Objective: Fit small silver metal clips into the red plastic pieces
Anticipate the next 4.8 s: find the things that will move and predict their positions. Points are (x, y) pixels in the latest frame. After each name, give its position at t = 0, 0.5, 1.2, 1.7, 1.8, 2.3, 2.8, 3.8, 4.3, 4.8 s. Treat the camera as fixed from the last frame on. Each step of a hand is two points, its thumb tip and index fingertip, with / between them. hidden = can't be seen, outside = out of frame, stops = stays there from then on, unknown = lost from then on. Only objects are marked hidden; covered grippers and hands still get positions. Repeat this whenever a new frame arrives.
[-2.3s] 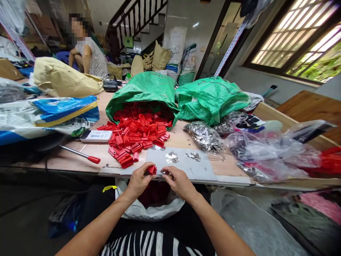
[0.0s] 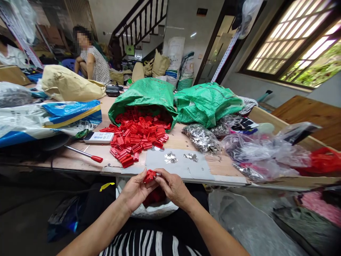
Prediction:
red plastic piece: (150, 176) (151, 187) hidden hidden hidden hidden hidden hidden hidden hidden
red plastic piece: hidden hidden (162, 144) (152, 176) (151, 179) (149, 177) (148, 174) (149, 171) (151, 177) (149, 174)
small screwdriver: (159, 175) hidden hidden (159, 177) (159, 179) hidden hidden (166, 170) (163, 178) (167, 173)
left hand: (147, 170)/(152, 172) (152, 180)/(150, 182) (149, 181)/(148, 182) (153, 181)/(156, 170) (153, 181)/(156, 172) (153, 178)/(151, 170) (151, 174)/(147, 163) (147, 168)/(149, 163) (147, 169)/(158, 174) (151, 171)/(151, 164)
right hand: (157, 178)/(152, 173) (162, 169)/(157, 168) (166, 148)/(162, 146) (152, 180)/(154, 181) (154, 179)/(153, 179) (171, 161)/(170, 161) (174, 157)/(173, 156) (162, 172)/(160, 173) (158, 179)/(154, 179) (163, 174)/(160, 173)

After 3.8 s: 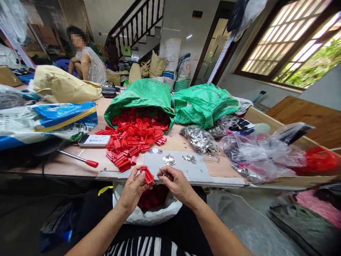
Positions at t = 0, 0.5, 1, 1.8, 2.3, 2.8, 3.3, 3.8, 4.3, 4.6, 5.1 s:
red plastic piece: (147, 176) (149, 182) (147, 178) (151, 179) (152, 182) (167, 164) (159, 155) (151, 175) (154, 174) (154, 174) (155, 177)
small screwdriver: (165, 174) (161, 182) (165, 176) (164, 181) (181, 169) (179, 169) (187, 167) (189, 160) (190, 153) (175, 170) (166, 175)
small silver metal clip: hidden hidden hidden hidden hidden hidden hidden hidden (186, 152) (167, 168) (160, 173)
left hand: (145, 172)/(147, 166) (145, 173)/(156, 178) (149, 175)/(148, 168) (151, 178)/(153, 167) (152, 182)/(152, 171) (167, 167)/(172, 160) (162, 159)/(162, 152) (154, 179)/(151, 170) (157, 178)/(154, 170) (157, 179)/(155, 168) (157, 180)/(157, 170)
right hand: (160, 176)/(159, 177) (156, 183)/(153, 183) (161, 178)/(159, 177) (158, 187)/(158, 183) (177, 170)/(176, 171) (176, 170)/(174, 171) (184, 166)/(182, 166) (185, 157)/(183, 157) (187, 156)/(186, 156) (169, 170)/(168, 170) (164, 176)/(161, 177)

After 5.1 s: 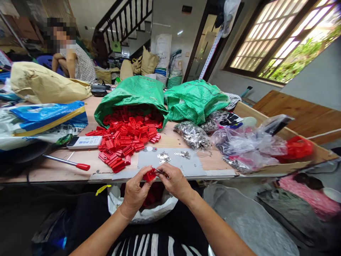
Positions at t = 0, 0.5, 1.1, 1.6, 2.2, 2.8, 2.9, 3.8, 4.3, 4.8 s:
red plastic piece: (150, 176) (150, 175) (152, 177) (151, 180) (153, 181) (154, 181) (154, 183) (144, 176) (144, 172) (145, 171)
left hand: (152, 178)/(152, 168) (152, 179)/(151, 168) (153, 182)/(153, 170) (153, 183)/(154, 171) (154, 183)/(155, 173) (155, 185)/(156, 173) (156, 186)/(157, 176) (146, 178)/(144, 165) (145, 173)/(143, 162) (146, 171)/(145, 160)
right hand: (158, 174)/(156, 175) (159, 174)/(157, 172) (160, 177)/(159, 177) (163, 179)/(157, 179) (162, 181)/(157, 181) (160, 178)/(163, 178) (159, 180)/(162, 179) (162, 159)/(161, 159) (164, 158)/(163, 158) (152, 173)/(152, 174)

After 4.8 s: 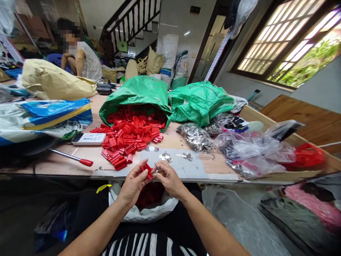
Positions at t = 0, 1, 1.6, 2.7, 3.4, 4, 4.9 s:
red plastic piece: (147, 171) (147, 170) (148, 169) (148, 171) (142, 173) (141, 178) (143, 180)
small screwdriver: (159, 171) (159, 173) (155, 173) (156, 174) (156, 172) (150, 176) hidden
left hand: (148, 170)/(147, 160) (150, 175)/(152, 165) (151, 176)/(153, 165) (151, 177)/(155, 167) (149, 175)/(147, 169) (138, 170)/(143, 170) (140, 174)/(142, 175)
right hand: (154, 173)/(153, 173) (158, 176)/(154, 172) (159, 176)/(154, 175) (156, 176)/(153, 176) (158, 174)/(153, 172) (148, 179)/(143, 171) (145, 182)/(145, 177)

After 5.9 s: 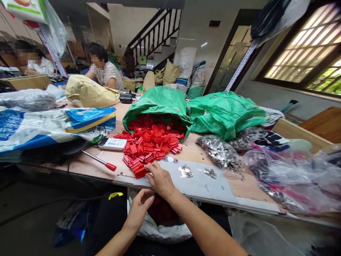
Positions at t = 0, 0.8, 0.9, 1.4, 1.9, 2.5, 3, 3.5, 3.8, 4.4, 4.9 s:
red plastic piece: (148, 170) (159, 186) (162, 193) (164, 202) (165, 195) (166, 195) (167, 199) (169, 203) stops
small screwdriver: hidden hidden (171, 191) hidden hidden (195, 177) (182, 193) (180, 197) (181, 199) (184, 198) (181, 195)
small silver metal clip: hidden hidden hidden hidden hidden (189, 177) (173, 190) (173, 193) (173, 195) hidden hidden
left hand: (155, 196)/(156, 194) (158, 197)/(155, 180) (161, 200)/(160, 185) (165, 204)/(162, 190) (164, 198)/(161, 182) (163, 193)/(167, 184) (165, 195)/(169, 190) (167, 198)/(171, 194) (168, 198)/(173, 194) (167, 199)/(173, 196) (166, 197)/(167, 194)
right hand: (148, 176)/(144, 168) (165, 185)/(165, 187) (166, 191)/(167, 194) (197, 182)/(194, 181) (200, 170)/(199, 170) (191, 177)/(191, 178) (175, 192)/(172, 193) (177, 197)/(172, 195) (177, 199)/(171, 198) (178, 198)/(172, 198) (177, 196)/(175, 197)

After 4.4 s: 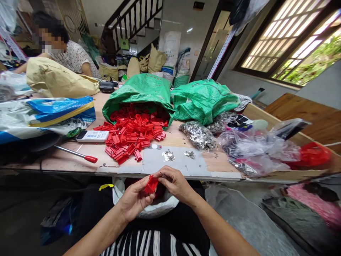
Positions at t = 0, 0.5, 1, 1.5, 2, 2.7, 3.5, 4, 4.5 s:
red plastic piece: (151, 185) (150, 184) (151, 191) (150, 179) (147, 178) (149, 173) (151, 179) (151, 174) (149, 166)
small screwdriver: (164, 176) (162, 175) (161, 178) (165, 169) (168, 166) (173, 161) (165, 171) (169, 168) (162, 170)
left hand: (149, 180)/(155, 177) (149, 178)/(149, 176) (153, 182)/(154, 181) (151, 180)/(151, 173) (147, 175)/(147, 168) (151, 173)/(147, 164) (155, 183)/(155, 171) (156, 179)/(153, 169) (152, 171)/(154, 161)
right hand: (158, 177)/(154, 178) (158, 176)/(157, 177) (156, 186)/(161, 183) (160, 172)/(161, 173) (167, 161)/(165, 161) (165, 165)/(165, 165) (156, 173)/(159, 176) (163, 170)/(163, 173) (162, 173)/(158, 169)

